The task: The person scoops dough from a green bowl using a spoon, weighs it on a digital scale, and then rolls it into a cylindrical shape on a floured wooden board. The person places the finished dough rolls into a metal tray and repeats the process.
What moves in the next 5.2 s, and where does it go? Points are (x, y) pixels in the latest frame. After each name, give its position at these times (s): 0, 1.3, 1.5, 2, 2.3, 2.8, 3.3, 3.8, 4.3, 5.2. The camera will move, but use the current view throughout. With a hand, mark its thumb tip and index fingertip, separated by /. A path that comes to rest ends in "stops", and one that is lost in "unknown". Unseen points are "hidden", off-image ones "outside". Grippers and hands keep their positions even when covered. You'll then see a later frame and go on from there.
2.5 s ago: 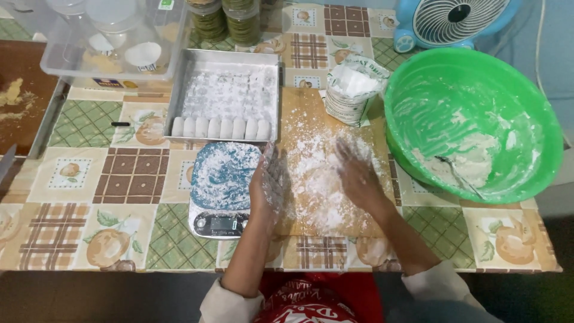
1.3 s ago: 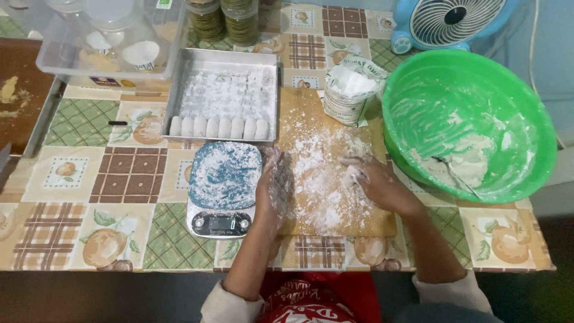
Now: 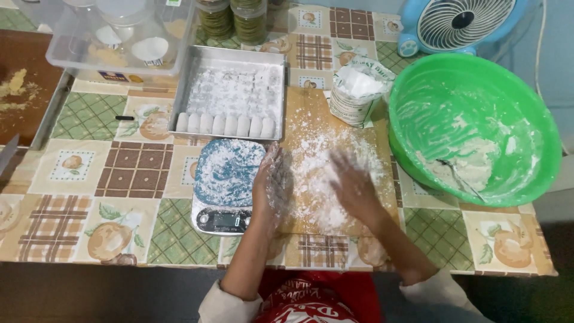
white dough roll: hidden (363, 181) (339, 171) (333, 176) (338, 180) (339, 172) (339, 177) (337, 176) (325, 176) (318, 179)
left hand: (270, 170)/(272, 161) (290, 177)/(296, 167) (312, 175)/(327, 169) (309, 155)/(323, 154) (270, 160)/(281, 154) (277, 164)/(289, 161) (307, 171)/(311, 172) (301, 172)/(304, 164) (312, 173)/(323, 168) (309, 184)/(314, 179)
right hand: (327, 180)/(326, 154) (358, 191)/(361, 175) (343, 184)/(342, 169) (337, 186)/(347, 165) (341, 165)/(352, 150) (345, 184)/(344, 154) (348, 193)/(328, 157) (345, 183)/(339, 152) (334, 189)/(327, 166) (324, 192)/(328, 180)

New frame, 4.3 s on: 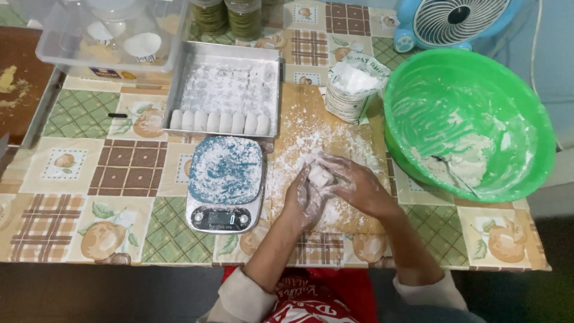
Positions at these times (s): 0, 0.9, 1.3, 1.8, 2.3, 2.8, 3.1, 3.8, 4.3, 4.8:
white dough roll: (320, 177) (313, 180) (312, 178) (316, 179) (312, 179) (311, 179) (311, 181) (308, 183) (321, 173) hidden
left hand: (308, 174)/(319, 168) (305, 184)/(310, 179) (299, 187)/(307, 183) (301, 180)/(303, 174) (304, 182)/(310, 177) (297, 186)/(312, 184) (305, 175)/(317, 172) (299, 176)/(309, 174) (281, 172)/(291, 161) (263, 172)/(276, 162)
right hand: (329, 189)/(322, 166) (320, 193)/(323, 180) (324, 192)/(326, 184) (331, 189)/(329, 179) (317, 190)/(320, 174) (324, 187)/(323, 173) (325, 189)/(322, 167) (314, 188)/(308, 169) (322, 182)/(323, 167) (301, 185)/(293, 164)

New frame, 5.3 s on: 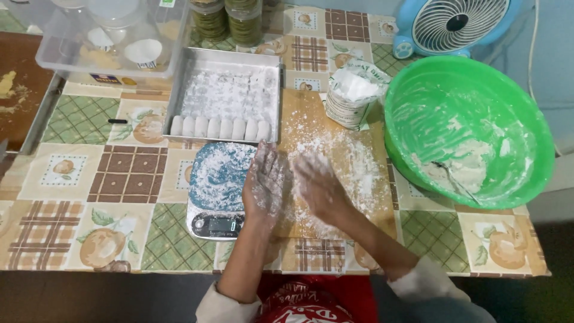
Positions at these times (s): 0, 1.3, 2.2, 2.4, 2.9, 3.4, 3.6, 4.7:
white dough roll: hidden hidden hidden (317, 179) (318, 179) (329, 172) (332, 170) (348, 181)
right hand: (303, 186)/(295, 162) (307, 191)/(296, 167) (319, 187)/(311, 159) (335, 190)/(321, 153) (324, 194)/(306, 162) (305, 198)/(296, 170) (340, 164)/(334, 145) (345, 188)/(344, 173)

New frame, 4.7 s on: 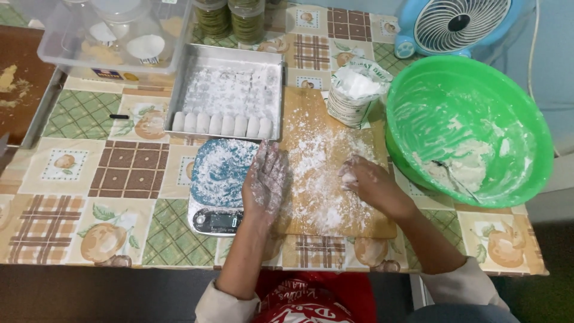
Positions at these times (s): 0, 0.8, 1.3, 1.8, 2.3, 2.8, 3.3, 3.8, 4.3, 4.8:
white dough roll: (349, 179) hidden hidden (347, 170) (346, 172) (321, 186) (327, 180) (333, 175) (331, 174) (341, 167)
left hand: (256, 168)/(266, 154) (255, 175)/(266, 162) (254, 179)/(265, 168) (257, 170)/(270, 158) (258, 170)/(271, 158) (252, 170)/(264, 157) (248, 170)/(261, 155) (252, 161)/(263, 147) (248, 166)/(260, 151) (243, 165)/(256, 150)
right hand: (346, 186)/(346, 170) (300, 198)/(299, 170) (302, 198)/(305, 167) (357, 189)/(337, 155) (350, 185)/(334, 154) (326, 180)/(322, 153) (307, 199)/(299, 170) (346, 193)/(324, 160) (329, 183)/(322, 151) (350, 156)/(346, 134)

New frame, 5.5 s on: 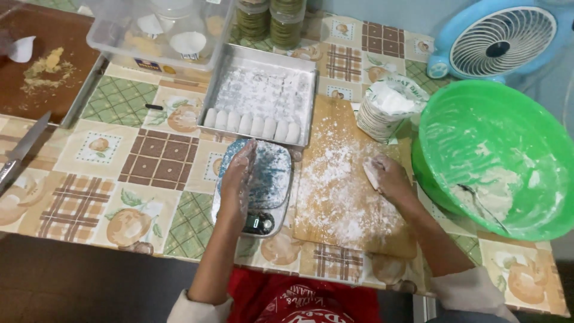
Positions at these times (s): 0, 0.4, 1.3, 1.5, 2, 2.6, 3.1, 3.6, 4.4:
white dough roll: (371, 174) (312, 132) (220, 100) stops
metal spoon: (482, 207) (482, 207) (482, 207) (482, 207) (482, 207) (478, 196) (509, 193) (508, 200) (481, 198)
left hand: (245, 160)/(250, 144) (195, 151)/(199, 137) (194, 130)/(188, 115) (193, 130)/(188, 116) (270, 157)/(272, 140) (427, 209)/(434, 183) (441, 223)/(451, 189) (442, 225)/(451, 189) (443, 229)/(452, 191)
right hand: (369, 161)/(369, 163) (308, 124)/(302, 120) (237, 86)/(241, 91) (241, 85)/(245, 88) (334, 141)/(330, 133) (501, 209)/(502, 209) (530, 207)/(526, 202) (530, 216)/(523, 219) (504, 209)/(504, 216)

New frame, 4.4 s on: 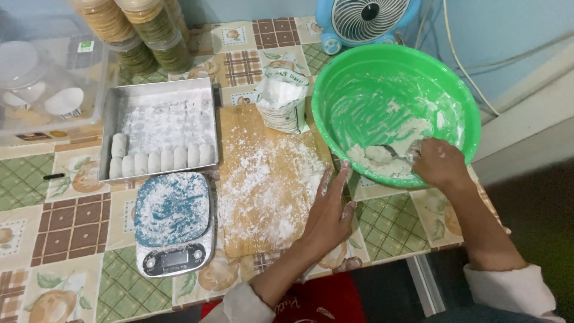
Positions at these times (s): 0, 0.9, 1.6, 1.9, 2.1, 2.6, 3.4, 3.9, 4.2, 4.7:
metal spoon: (400, 155) (386, 158) (396, 147) (399, 140) (385, 132) (232, 181) (223, 183) (226, 187) (224, 188) (404, 133)
small lump of dough: (378, 154) (358, 157) (364, 140) (371, 128) (357, 114) (195, 186) (170, 207) stops
left hand: (352, 203)/(346, 165) (350, 203)/(347, 164) (348, 203)/(344, 163) (348, 202)/(343, 162) (319, 200)/(313, 162) (164, 231)/(143, 203) (142, 253)/(134, 222) (118, 267)/(112, 236) (118, 266)/(112, 235) (169, 232)/(167, 209)
right hand: (420, 159)/(422, 166) (403, 162)/(400, 145) (406, 149)/(406, 142) (409, 143)/(410, 137) (395, 144)/(396, 138) (244, 194)/(238, 187) (238, 204)/(237, 192) (242, 207)/(236, 197) (243, 207)/(236, 198) (414, 153)/(414, 148)

